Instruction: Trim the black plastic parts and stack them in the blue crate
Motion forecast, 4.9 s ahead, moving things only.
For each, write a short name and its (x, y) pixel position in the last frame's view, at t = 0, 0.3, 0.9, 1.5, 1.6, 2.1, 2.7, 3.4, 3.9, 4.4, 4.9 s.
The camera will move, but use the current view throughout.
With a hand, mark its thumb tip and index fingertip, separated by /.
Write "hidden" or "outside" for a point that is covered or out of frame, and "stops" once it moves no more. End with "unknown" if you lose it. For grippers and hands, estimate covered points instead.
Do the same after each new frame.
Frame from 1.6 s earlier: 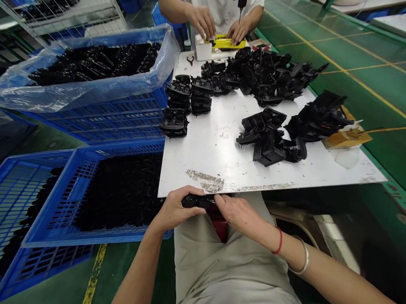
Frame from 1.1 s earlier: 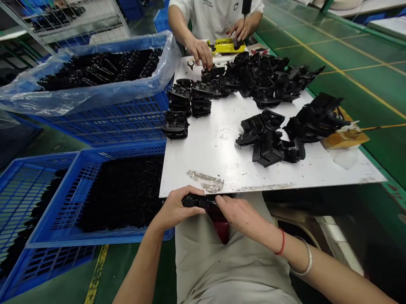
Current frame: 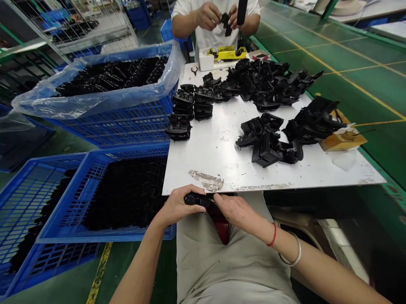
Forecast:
right hand: (225, 203)/(219, 206) (227, 204)/(221, 208) (227, 204)/(220, 207) (220, 203)/(217, 207) (217, 205)/(218, 209) (217, 205)/(222, 210) (217, 206)/(224, 210) (216, 205)/(224, 208) (214, 206)/(222, 209) (220, 205)/(222, 210) (223, 204)/(217, 206)

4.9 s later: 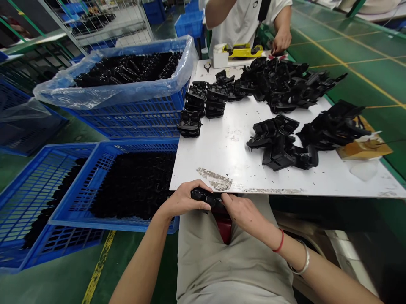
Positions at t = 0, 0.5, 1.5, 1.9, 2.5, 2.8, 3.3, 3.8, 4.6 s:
black plastic molded part: (206, 198) (209, 209) (211, 187) (218, 143) (213, 121) (211, 123) stops
black plastic molded part: (262, 134) (262, 134) (262, 134) (262, 134) (262, 134) (262, 134) (262, 134) (262, 128) (219, 199)
red-handled trimming tool: (223, 200) (234, 216) (235, 207) (218, 154) (205, 126) (213, 127) (220, 129) (301, 151) (248, 222)
left hand: (212, 207)/(211, 192) (214, 221)/(211, 199) (203, 193)/(200, 167) (204, 175)/(205, 166) (204, 177)/(208, 173) (204, 177)/(209, 175) (206, 178)/(210, 175) (206, 178)/(210, 176) (220, 192)/(216, 183)
right hand: (230, 204)/(224, 206) (226, 217)/(222, 215) (223, 207)/(221, 201) (217, 155)/(222, 158) (204, 130)/(205, 128) (213, 129)/(214, 129) (222, 129)/(221, 131) (267, 142)/(259, 144) (244, 216)/(231, 206)

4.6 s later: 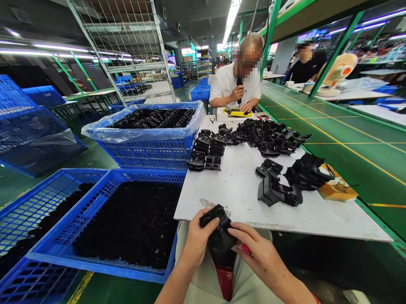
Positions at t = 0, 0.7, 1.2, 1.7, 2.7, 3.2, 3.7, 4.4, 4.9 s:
black plastic molded part: (219, 230) (226, 247) (227, 262) (224, 243) (216, 232) stops
red-handled trimming tool: (244, 248) (257, 247) (245, 246) (250, 229) (234, 230) (233, 232) stops
left hand: (220, 218)/(216, 211) (218, 252)/(206, 232) (231, 252)/(229, 241) (234, 244)/(229, 228) (222, 235)/(220, 221) stops
right hand: (240, 242)/(229, 231) (240, 244)/(236, 235) (231, 247)/(228, 238) (243, 226)/(237, 226) (226, 232)/(235, 238) stops

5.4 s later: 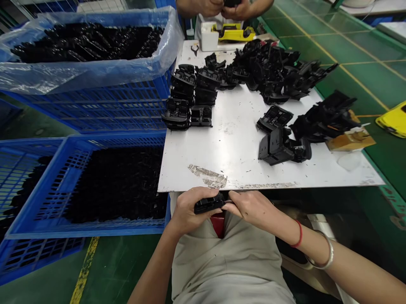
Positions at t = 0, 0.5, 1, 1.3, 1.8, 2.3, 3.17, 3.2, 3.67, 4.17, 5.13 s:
black plastic molded part: (211, 203) (211, 206) (211, 205) (209, 206) (209, 205) (209, 207) (210, 207) (210, 207) (209, 205) (211, 207) (229, 219)
red-handled trimming tool: (229, 202) (230, 204) (230, 203) (230, 203) (229, 204) (235, 204) (231, 207) (231, 207) (228, 204) (238, 204) (240, 208)
left hand: (219, 209)/(217, 195) (222, 212)/(220, 198) (221, 212)/(220, 198) (221, 213)/(219, 198) (221, 212)/(219, 199) (221, 213)/(218, 199) (221, 214)/(219, 198) (221, 214)/(219, 199) (220, 213)/(218, 198) (221, 214)/(219, 198) (241, 233)/(229, 204)
right hand: (223, 205)/(233, 204) (225, 208)/(235, 205) (223, 208)/(236, 205) (224, 207)/(235, 204) (223, 204)/(232, 206) (233, 206)/(239, 211) (231, 210)/(238, 214) (231, 209)/(238, 213) (228, 208)/(233, 212) (234, 206)/(237, 214) unknown

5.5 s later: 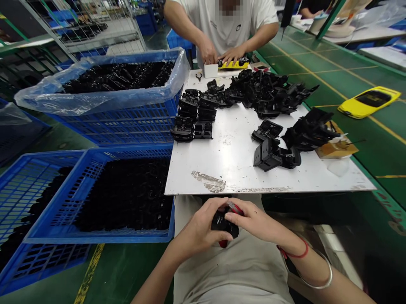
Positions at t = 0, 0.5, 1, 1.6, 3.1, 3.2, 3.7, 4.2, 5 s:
black plastic molded part: (225, 221) (215, 201) stops
red-handled trimming tool: (236, 209) (236, 202) (230, 201) (230, 201) (228, 203) (228, 204) (226, 202) (227, 202) (231, 206)
left hand: (232, 236)/(228, 197) (223, 210)/(217, 191) (218, 207)/(217, 193) (219, 206)/(217, 194) (219, 209)/(217, 196) stops
right hand: (226, 212)/(222, 211) (238, 204)/(234, 206) (234, 202)/(231, 203) (238, 200)/(234, 205) (237, 202)/(232, 207) (238, 203)/(233, 208) (235, 202)/(231, 207) (233, 203)/(232, 208) (230, 207)/(232, 210)

